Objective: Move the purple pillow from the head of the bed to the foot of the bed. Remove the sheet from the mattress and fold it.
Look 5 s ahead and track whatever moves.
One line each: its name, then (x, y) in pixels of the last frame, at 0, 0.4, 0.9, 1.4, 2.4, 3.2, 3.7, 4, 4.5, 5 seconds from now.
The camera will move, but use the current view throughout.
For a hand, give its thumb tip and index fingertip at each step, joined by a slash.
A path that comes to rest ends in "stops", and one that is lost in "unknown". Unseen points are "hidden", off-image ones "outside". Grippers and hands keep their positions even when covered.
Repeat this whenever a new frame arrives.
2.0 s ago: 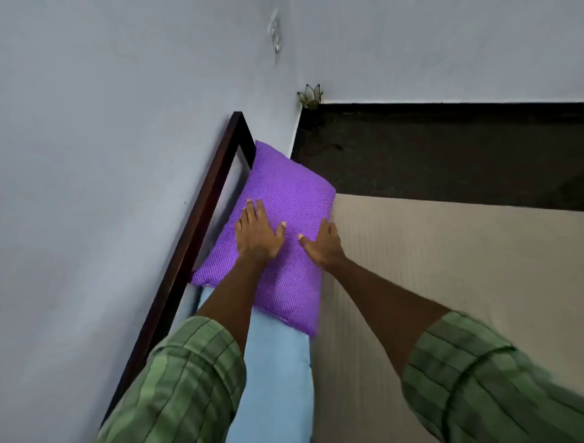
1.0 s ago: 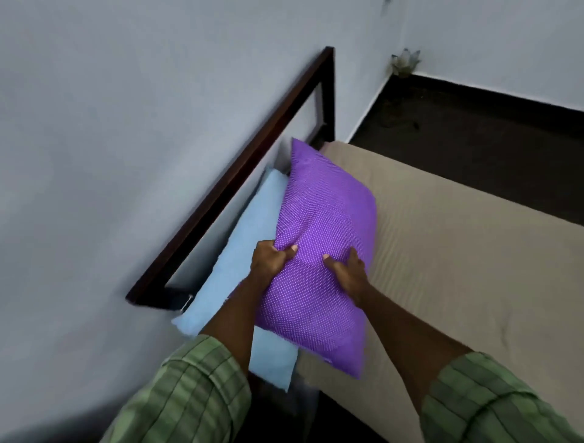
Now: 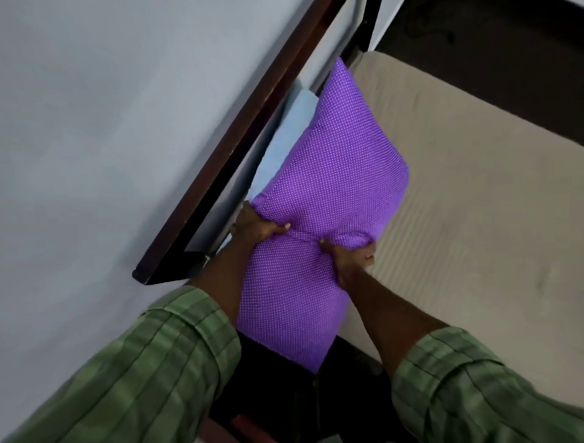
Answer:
purple dotted pillow: (315, 219) (316, 222) (385, 275) outside outside outside stops
light blue pillow: (285, 137) (285, 146) (372, 201) hidden hidden outside stops
left hand: (292, 226)/(256, 207) (283, 234)/(264, 216) (344, 267)/(310, 258) outside/(561, 346) outside outside outside outside outside (276, 330)/(276, 321)
right hand: (318, 240)/(364, 238) (341, 244)/(334, 247) (449, 310)/(443, 293) outside outside outside outside outside outside/(482, 434) (296, 342)/(287, 312)

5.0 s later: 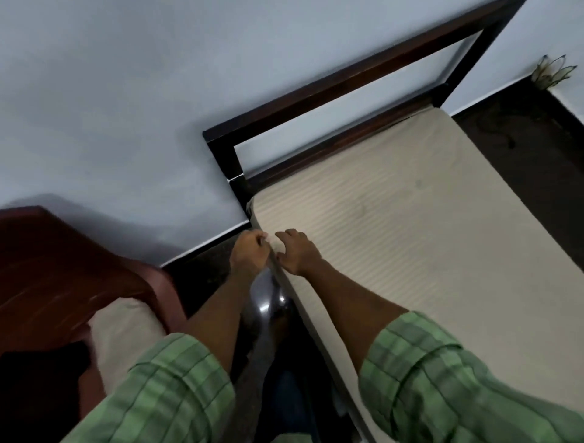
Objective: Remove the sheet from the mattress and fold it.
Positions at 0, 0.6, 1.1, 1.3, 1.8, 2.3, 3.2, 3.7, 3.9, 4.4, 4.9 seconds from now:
beige striped bed sheet: (429, 237) (358, 212) (363, 223) (369, 221) (380, 236) (430, 297) (430, 297) (430, 297) (430, 297) outside outside
left hand: (265, 244)/(268, 240) (264, 227)/(266, 217) (285, 202)/(292, 205) (275, 203)/(278, 207) (272, 217)/(273, 210) (341, 278)/(346, 272) outside outside outside outside outside
right hand: (276, 256)/(280, 236) (276, 241)/(277, 215) (285, 225)/(293, 219) (301, 212)/(305, 202) (278, 224)/(287, 210) (344, 281)/(354, 271) outside outside outside outside outside

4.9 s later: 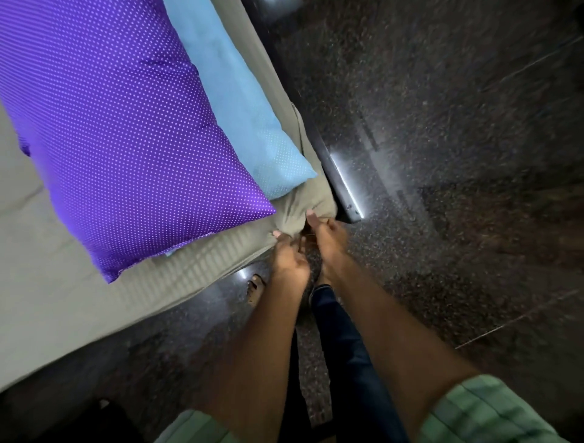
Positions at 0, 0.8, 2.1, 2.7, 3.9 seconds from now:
beige striped bed sheet: (68, 301) (12, 317) outside stops
left hand: (286, 230)/(298, 229) (276, 221)/(277, 217) (409, 87)/(423, 89) outside outside
right hand: (307, 212)/(306, 226) (293, 170)/(284, 182) (454, 93)/(439, 94) outside outside

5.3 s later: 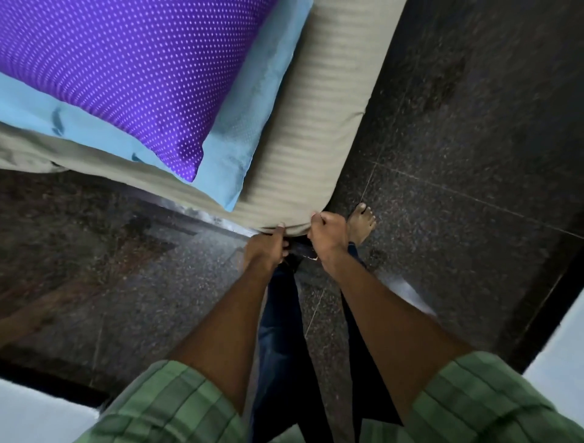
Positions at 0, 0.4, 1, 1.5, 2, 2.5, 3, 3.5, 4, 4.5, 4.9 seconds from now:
beige striped bed sheet: (315, 119) (310, 132) (315, 113) (316, 96) outside stops
left hand: (281, 221)/(287, 245) (283, 230)/(290, 235) (265, 232)/(267, 227) (252, 182)/(260, 169) (228, 239)/(231, 235) (340, 180)/(343, 187) outside outside unknown
right hand: (314, 213)/(313, 235) (311, 220)/(305, 239) (288, 186)/(267, 194) (297, 170)/(282, 164) (305, 228)/(301, 239) (368, 197)/(357, 203) outside outside unknown

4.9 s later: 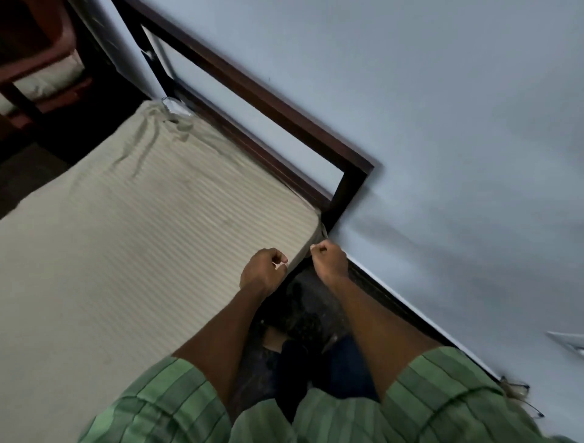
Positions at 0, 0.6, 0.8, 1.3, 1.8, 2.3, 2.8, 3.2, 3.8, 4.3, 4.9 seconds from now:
beige striped bed sheet: (137, 247) (137, 247) (226, 223) (230, 214) (208, 236) (194, 260) (161, 290) (161, 290) (161, 290) (50, 395) (31, 417)
left hand: (286, 265)/(285, 264) (297, 239)/(300, 232) (309, 250)/(303, 235) (275, 216)/(276, 205) (274, 235)/(265, 234) (264, 265)/(261, 257) (194, 363)/(192, 353) outside outside/(70, 438) outside outside
right hand: (313, 248)/(314, 256) (308, 226)/(316, 233) (311, 228)/(314, 237) (292, 234)/(299, 226) (281, 228)/(278, 225) (282, 261)/(284, 237) (214, 345)/(210, 335) (152, 422)/(149, 409) outside/(91, 431) outside outside

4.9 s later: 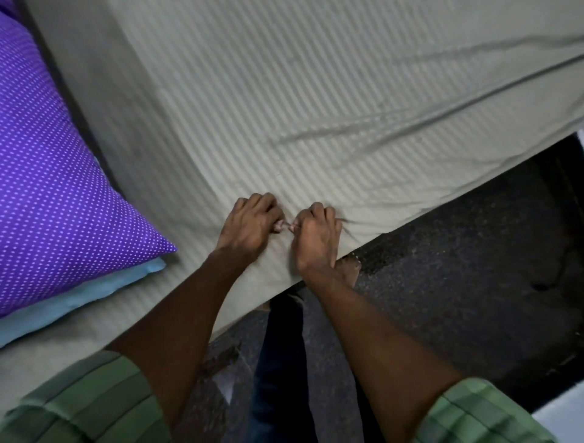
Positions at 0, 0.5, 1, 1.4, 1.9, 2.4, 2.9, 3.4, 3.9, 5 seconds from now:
beige striped bed sheet: (297, 128) (289, 134) (303, 140) (323, 110) (325, 122) (341, 67) (320, 13) (320, 13) (320, 13) outside
left hand: (280, 223)/(277, 222) (282, 233)/(272, 210) (345, 246)/(343, 220) (321, 158)/(324, 157) (338, 225)/(342, 222) (334, 169)/(332, 163) (242, 118)/(242, 117) outside outside outside
right hand: (295, 227)/(297, 226) (294, 188)/(296, 195) (360, 216)/(363, 213) (351, 121)/(359, 125) (381, 205)/(380, 203) (366, 179)/(375, 161) (256, 93)/(259, 84) outside outside outside

